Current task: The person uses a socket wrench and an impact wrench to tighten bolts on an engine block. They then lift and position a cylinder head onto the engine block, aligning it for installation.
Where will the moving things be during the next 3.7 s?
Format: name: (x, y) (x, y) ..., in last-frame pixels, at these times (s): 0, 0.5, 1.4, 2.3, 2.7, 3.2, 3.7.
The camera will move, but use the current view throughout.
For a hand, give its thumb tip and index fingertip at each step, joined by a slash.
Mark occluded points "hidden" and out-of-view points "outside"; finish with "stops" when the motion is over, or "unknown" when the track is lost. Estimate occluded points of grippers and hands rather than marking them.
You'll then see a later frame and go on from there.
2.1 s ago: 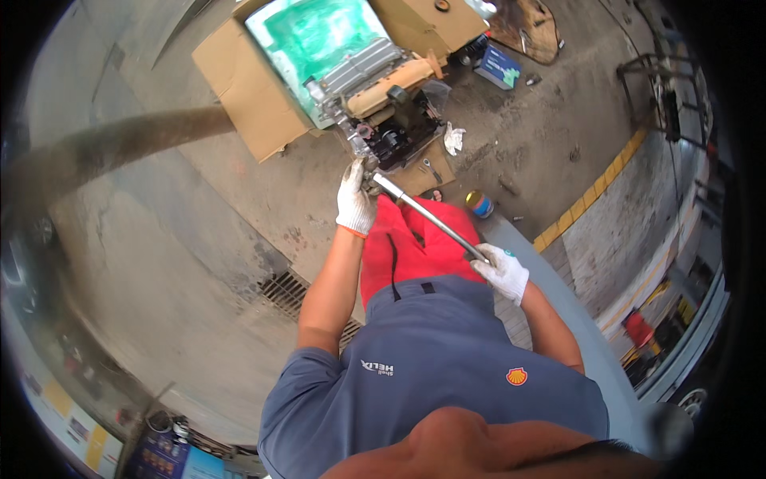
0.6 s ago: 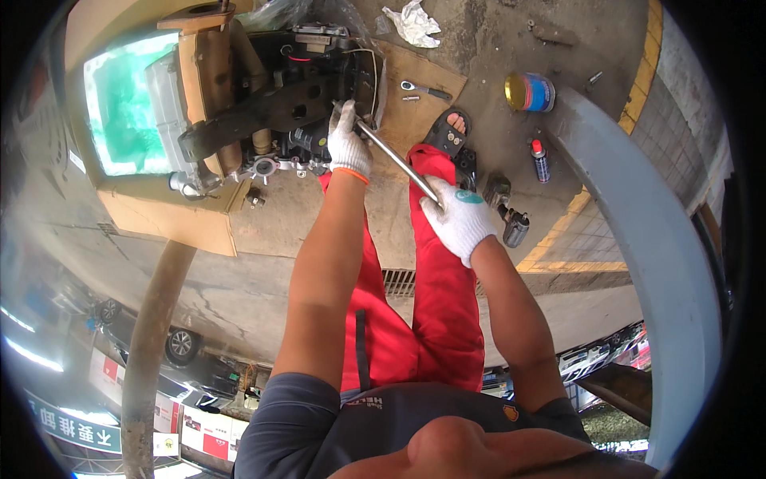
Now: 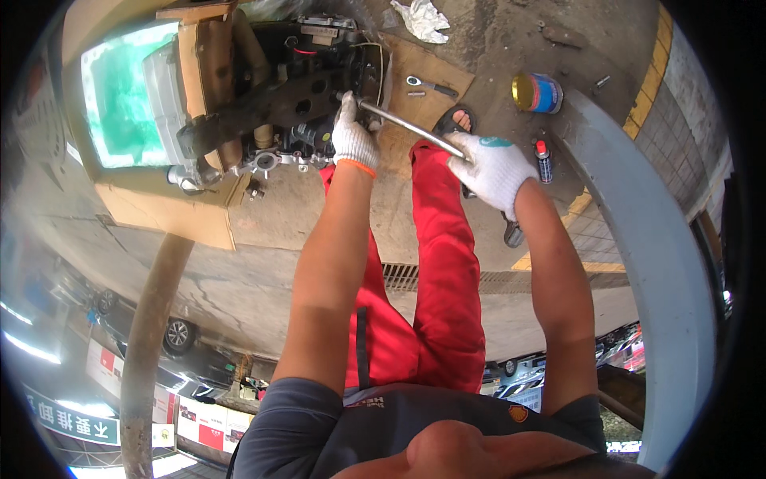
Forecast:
long chrome socket wrench: (410, 127) (404, 111) (392, 124) (374, 143) (363, 142) (365, 150) (366, 149)
left hand: (346, 96)/(354, 96) (216, 115)/(221, 112) (264, 107)/(268, 116) (248, 111)/(251, 109) (258, 109)/(253, 111) (261, 108)/(264, 109) (261, 109)/(264, 113)
right hand: (452, 157)/(453, 143) (456, 136)/(460, 127) (441, 149)/(444, 144) (397, 180)/(402, 160) (379, 175)/(384, 173) (381, 188)/(393, 164) (383, 180)/(395, 169)

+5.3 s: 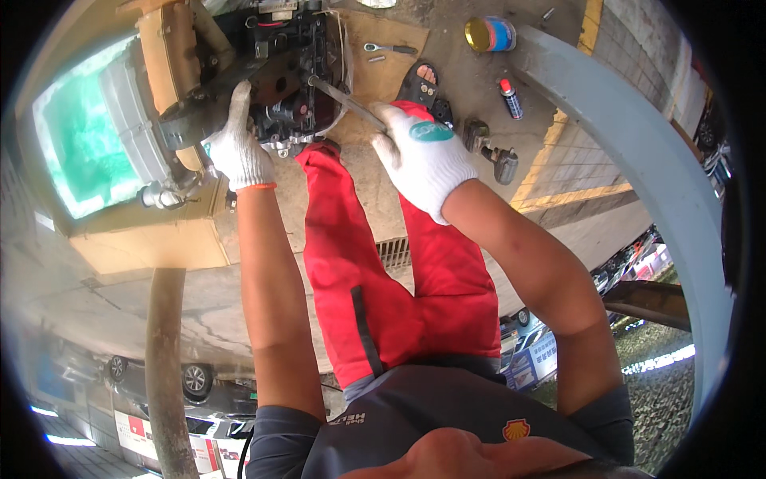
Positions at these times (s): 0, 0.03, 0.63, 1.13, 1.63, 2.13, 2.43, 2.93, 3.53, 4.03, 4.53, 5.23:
long chrome socket wrench: (351, 103) (352, 105) (350, 102) (349, 100) (353, 106) (355, 108) (348, 106) (355, 102) (395, 127) (404, 146) (416, 154) (417, 143)
left hand: (240, 85)/(237, 90) (241, 85)/(237, 89) (245, 86)/(238, 91) (242, 84)/(236, 91) (242, 86)/(238, 88) (246, 84)/(233, 86) (248, 85)/(234, 88) (249, 84)/(236, 91) (240, 83)/(212, 94) (277, 112)/(284, 98) (310, 79)/(316, 77) (331, 79)/(335, 87)
right hand: (375, 135)/(384, 117) (375, 132)/(379, 118) (375, 129)/(384, 121) (385, 115)/(384, 110) (375, 129)/(383, 119) (382, 132)/(388, 115) (376, 119)/(388, 119) (380, 121)/(388, 98) (442, 172)/(434, 149) (477, 212)/(460, 176) (495, 217)/(477, 181) (497, 191)/(473, 168)

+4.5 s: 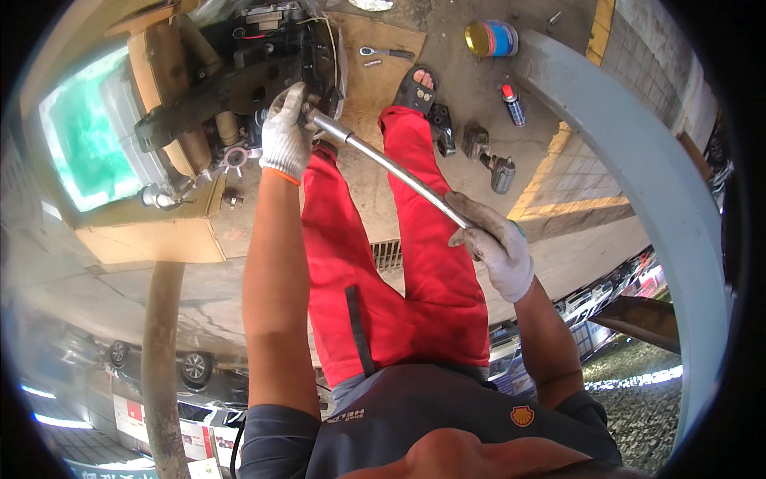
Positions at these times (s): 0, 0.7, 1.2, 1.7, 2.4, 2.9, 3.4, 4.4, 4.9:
long chrome socket wrench: (393, 166) (396, 155) (351, 109) (342, 97) (309, 77) (293, 86) (296, 91) (301, 99) (303, 100)
left hand: (295, 89)/(302, 86) (316, 88)/(321, 95) (275, 83)/(286, 74) (277, 82)/(289, 63) (284, 72)/(292, 57) (129, 174)/(135, 152) (187, 127)/(163, 110) (179, 152)/(164, 115) (181, 149)/(165, 119)
right hand: (468, 235)/(454, 196) (473, 207)/(453, 182) (405, 147)/(389, 119) (378, 133)/(360, 102) (301, 108)/(302, 78) (334, 116)/(333, 88) (308, 98)/(319, 89) (318, 120)/(343, 107) (320, 118)/(344, 104)

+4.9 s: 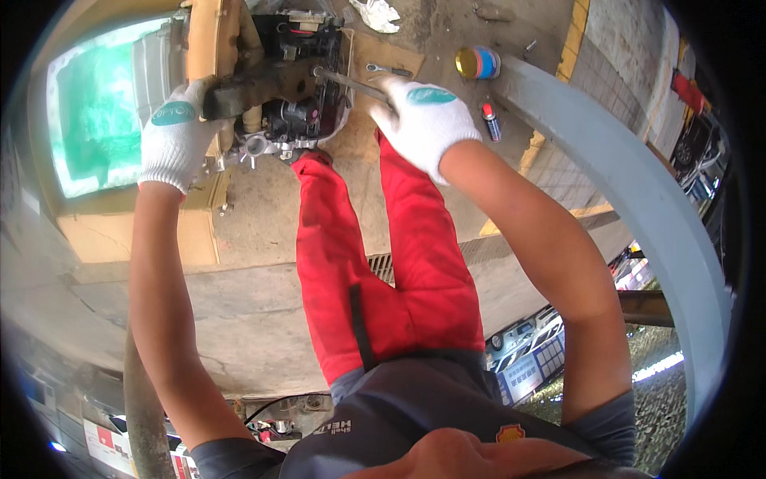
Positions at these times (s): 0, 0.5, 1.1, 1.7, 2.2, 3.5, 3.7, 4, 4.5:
right hand: (375, 101)/(389, 96) (375, 106)/(377, 105) (381, 100)/(382, 104) (367, 106)/(372, 94) (381, 105)/(388, 95) (378, 104)/(386, 96) (383, 95)/(393, 92) (385, 103)/(386, 96) (383, 93)/(380, 97)

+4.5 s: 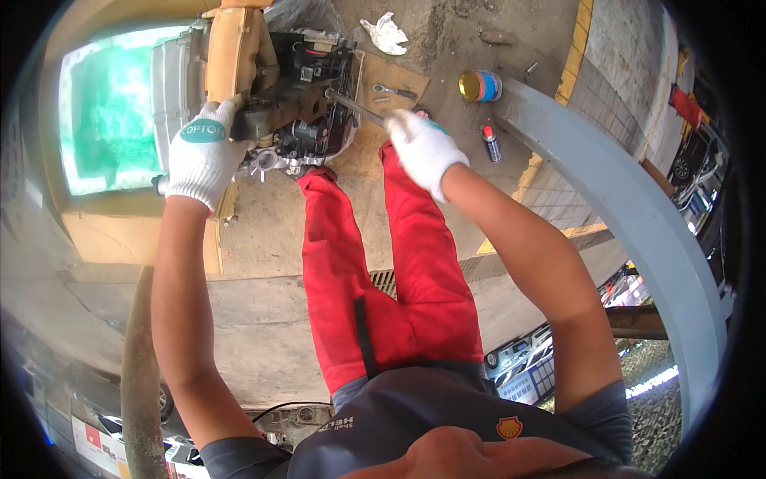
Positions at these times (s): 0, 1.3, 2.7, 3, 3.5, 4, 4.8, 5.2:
long chrome socket wrench: (364, 111) (408, 183) (394, 185) (376, 153) (375, 135) (329, 120) (313, 116) (338, 123)
left hand: (243, 140)/(236, 101) (232, 176)/(228, 152) (318, 125)/(333, 117) (305, 117)/(316, 107) (316, 109)/(317, 105) (314, 124)/(327, 112) (306, 128)/(298, 112) (290, 135)/(267, 124)
right hand: (392, 118)/(388, 121) (471, 236)/(452, 215) (447, 231)/(435, 207) (428, 189)/(416, 166) (412, 156)/(403, 137) (371, 159)/(363, 141) (321, 140)/(331, 143) (339, 150)/(348, 149)

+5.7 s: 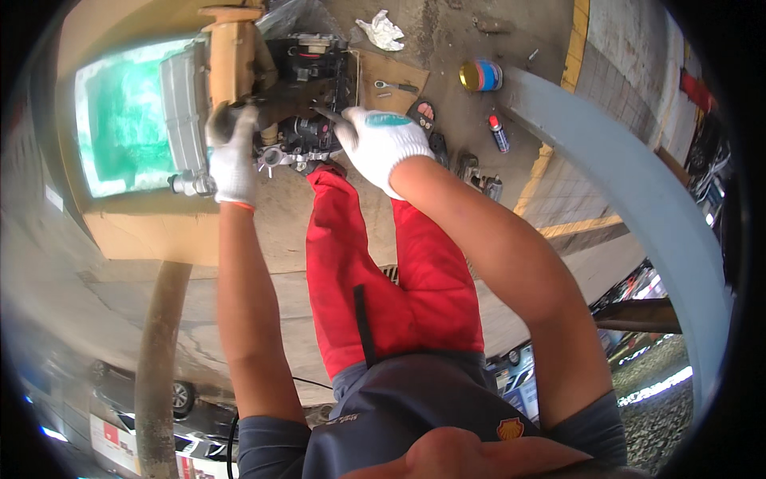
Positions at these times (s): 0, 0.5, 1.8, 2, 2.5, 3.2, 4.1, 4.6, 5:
long chrome socket wrench: (332, 116) (348, 124) (335, 124) (334, 127) hidden hidden hidden hidden hidden
cordless impact wrench: (483, 182) (483, 182) (483, 182) (483, 182) (483, 182) (478, 182) (425, 169) (457, 153) (463, 154)
left hand: (247, 110)/(225, 104) (259, 110)/(233, 98) (249, 113)/(223, 101) (247, 113)/(223, 102) (320, 134)/(330, 101) (302, 145)/(291, 125) (386, 136)/(383, 125) (391, 139)/(393, 129) (395, 137)/(397, 126)
right hand: (348, 128)/(357, 126) (355, 139)/(365, 125) (343, 140)/(349, 135) (345, 147)/(353, 135) (336, 140)/(345, 120) (476, 179)/(478, 179) (405, 198)/(413, 174) (438, 184)/(438, 161) (435, 181)/(435, 157)

